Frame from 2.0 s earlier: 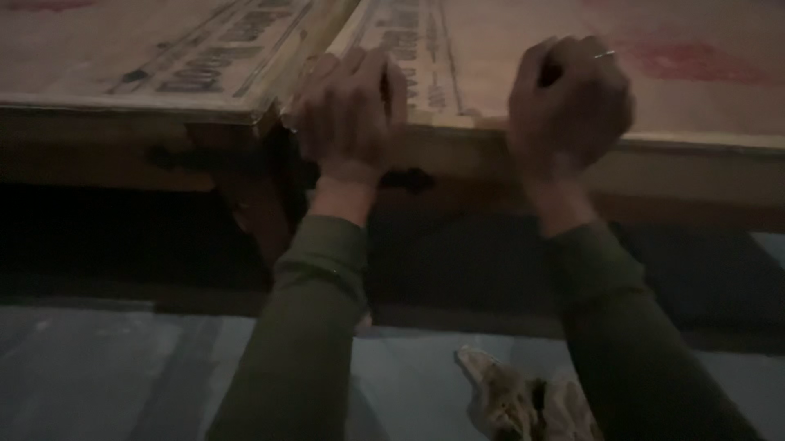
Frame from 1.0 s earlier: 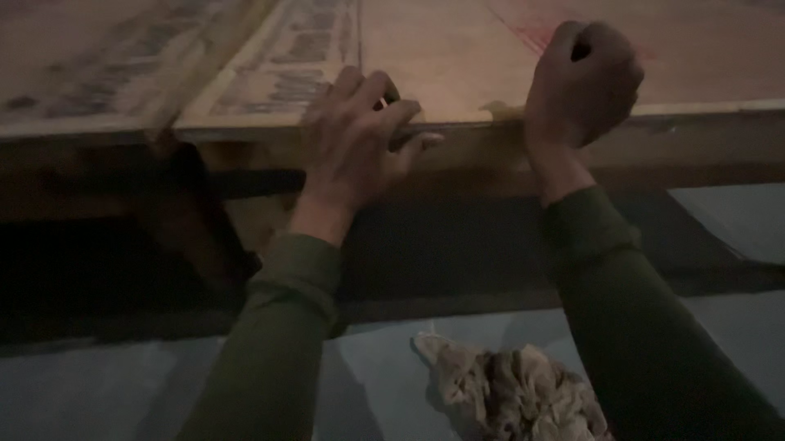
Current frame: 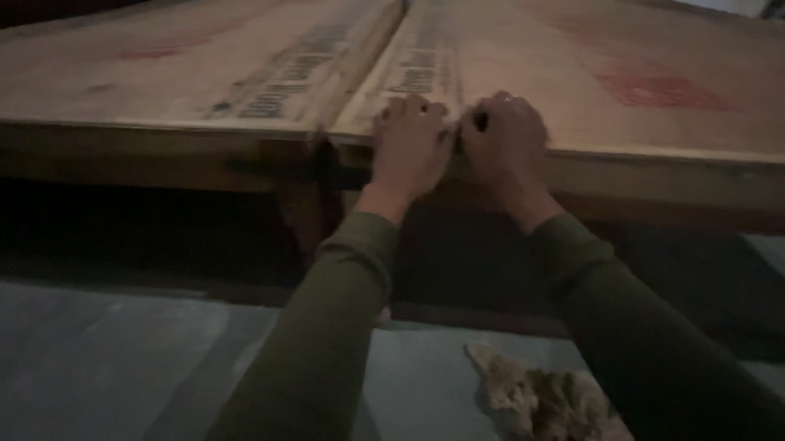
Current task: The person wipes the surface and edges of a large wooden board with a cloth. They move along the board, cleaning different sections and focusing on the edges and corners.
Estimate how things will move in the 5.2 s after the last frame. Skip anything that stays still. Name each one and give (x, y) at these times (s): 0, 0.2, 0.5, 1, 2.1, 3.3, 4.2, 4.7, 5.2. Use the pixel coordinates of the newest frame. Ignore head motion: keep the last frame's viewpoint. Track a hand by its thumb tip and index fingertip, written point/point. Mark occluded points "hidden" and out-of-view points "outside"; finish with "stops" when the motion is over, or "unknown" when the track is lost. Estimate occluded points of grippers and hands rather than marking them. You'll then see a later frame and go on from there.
crumpled beige cloth: (549, 404) (549, 404) (549, 404) (549, 404) (549, 404) (549, 404) outside (463, 385) (363, 154)
left hand: (449, 131)/(439, 113) (437, 135)/(427, 105) (355, 116)/(314, 90) (297, 131)/(246, 135) (182, 154)/(221, 159) (338, 263)/(336, 271) (506, 403)/(488, 377) (422, 305)/(402, 279) (345, 108)/(330, 29)
right hand: (471, 115)/(481, 124) (476, 113)/(487, 121) (408, 127)/(420, 113) (354, 122)/(362, 116) (250, 140)/(258, 118) (306, 198)/(282, 162) (514, 400)/(510, 386) (407, 304)/(390, 288) (369, 11)/outside

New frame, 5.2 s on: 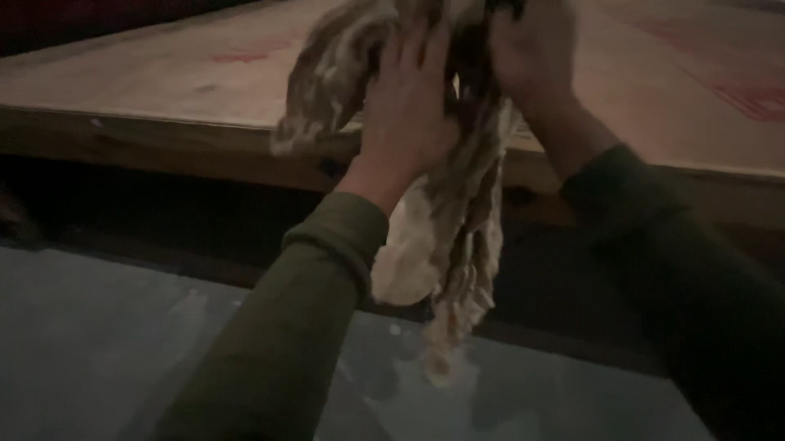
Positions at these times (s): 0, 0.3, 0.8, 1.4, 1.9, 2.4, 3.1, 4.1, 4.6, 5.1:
crumpled beige cloth: (448, 159) (426, 194) (428, 191) (425, 169) (415, 189) (377, 177) (327, 69) (249, 102) (304, 87) (266, 78)
left hand: (435, 113)/(434, 33) (412, 157)/(399, 114) (405, 129)/(368, 84) (394, 128)/(393, 91) (397, 75)/(372, 41) (344, 33)/(342, 45) (342, 34)/(315, 40) (241, 74)/(238, 86) (319, 107)/(317, 67) (274, 84)/(271, 72)
right hand: (470, 14)/outside (424, 143)/(429, 91) (403, 98)/(400, 92) (397, 92)/(394, 70) (412, 14)/(421, 29) (352, 115)/(360, 33) (361, 9)/(366, 18) (303, 100)/(279, 67) (349, 76)/(347, 50) (287, 72)/(305, 38)

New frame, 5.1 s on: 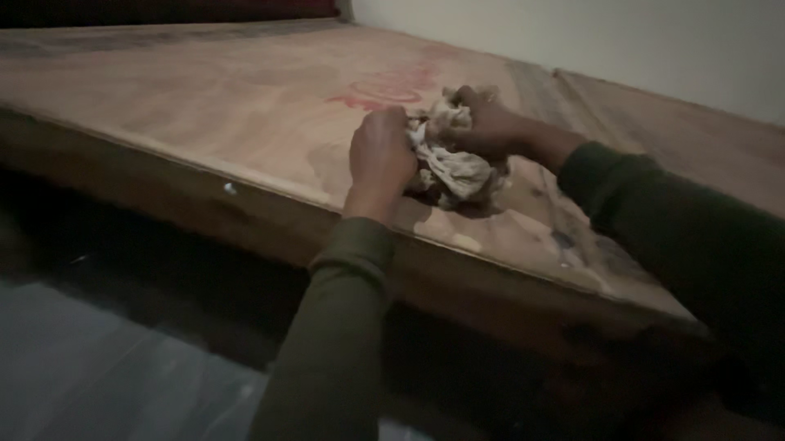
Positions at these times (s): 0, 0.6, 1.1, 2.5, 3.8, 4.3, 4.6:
crumpled beige cloth: (448, 153) (392, 142) (482, 159) (450, 180) (591, 185) (475, 196) (490, 200)
left hand: (405, 143)/(405, 129) (368, 129)/(354, 112) (371, 110)/(352, 109) (408, 141)/(393, 150) (455, 154)/(430, 174) (430, 122)/(417, 143) (302, 107)/(293, 125)
right hand: (436, 136)/(450, 96) (379, 142)/(377, 118) (476, 161)/(470, 133) (461, 180)/(447, 151) (580, 179)/(580, 157) (488, 206)/(456, 161) (505, 222)/(472, 179)

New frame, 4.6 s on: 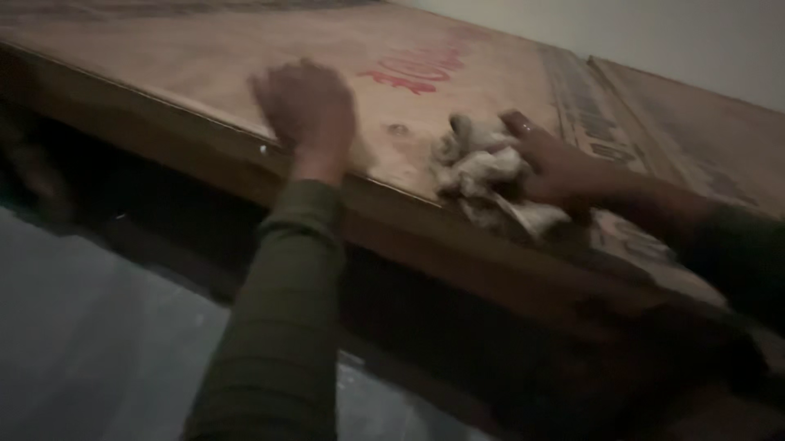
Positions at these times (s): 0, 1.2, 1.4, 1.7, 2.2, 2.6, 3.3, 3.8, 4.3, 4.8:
crumpled beige cloth: (488, 174) (270, 129) (357, 154) (364, 154) (221, 119) (307, 144) (286, 143) (336, 166) (383, 182) (296, 114)
left hand: (318, 80)/(309, 96) (203, 94)/(177, 133) (208, 96)/(163, 145) (207, 98)/(159, 151) (187, 85)/(170, 116) (197, 97)/(172, 126) (187, 92)/(167, 141) (204, 114)/(181, 180) (263, 133)/(281, 154) (239, 104)/(260, 108)
right hand: (501, 194)/(473, 153) (288, 134)/(268, 94) (387, 170)/(359, 133) (393, 176)/(370, 138) (225, 111)/(227, 90) (334, 159)/(317, 117) (281, 141)/(263, 95) (347, 188)/(335, 139) (399, 205)/(396, 166) (289, 107)/(293, 82)

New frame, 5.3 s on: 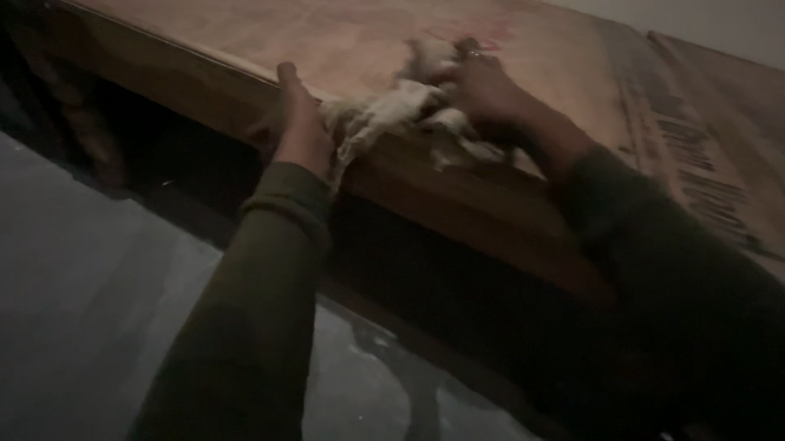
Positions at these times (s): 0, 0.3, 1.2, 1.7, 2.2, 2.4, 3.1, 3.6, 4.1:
crumpled beige cloth: (417, 108) (450, 125) (419, 99) (417, 96) (408, 106) (400, 103) (485, 140) (614, 132) (433, 100)
left hand: (283, 71)/(270, 113) (307, 72)/(242, 90) (375, 112)/(379, 93) (354, 90)/(337, 85) (329, 118)/(318, 98) (313, 120)/(304, 106) (522, 138)/(502, 31) (626, 136)/(628, 88) (450, 112)/(434, 53)
right hand: (436, 113)/(433, 85) (469, 148)/(471, 112) (439, 108)/(429, 79) (433, 109)/(427, 77) (427, 109)/(421, 79) (406, 113)/(408, 89) (496, 143)/(488, 69) (714, 57)/(703, 31) (558, 99)/(559, 81)

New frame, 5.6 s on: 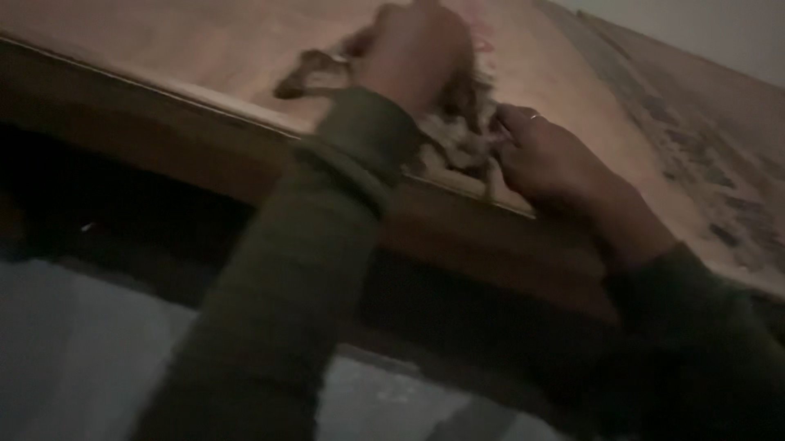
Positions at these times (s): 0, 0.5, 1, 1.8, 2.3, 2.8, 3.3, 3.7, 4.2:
crumpled beige cloth: (442, 110) (439, 116) (388, 90) (221, 37) (335, 69) (136, 10) (362, 67) (142, 8) (160, 28)
left hand: (438, 51)/(419, 41) (452, 44)/(436, 33) (402, 91)/(424, 46) (270, 55)/outside (368, 88)/(336, 17) (181, 27)/outside (374, 97)/(369, 32) (168, 11)/outside (225, 41)/outside
right hand: (495, 148)/(507, 125) (477, 153)/(493, 110) (438, 128)/(439, 125) (431, 134)/(420, 104) (417, 126)/(414, 127) (416, 117)/(414, 130) (408, 119)/(425, 137) (316, 120)/(324, 85) (313, 123)/(342, 57)

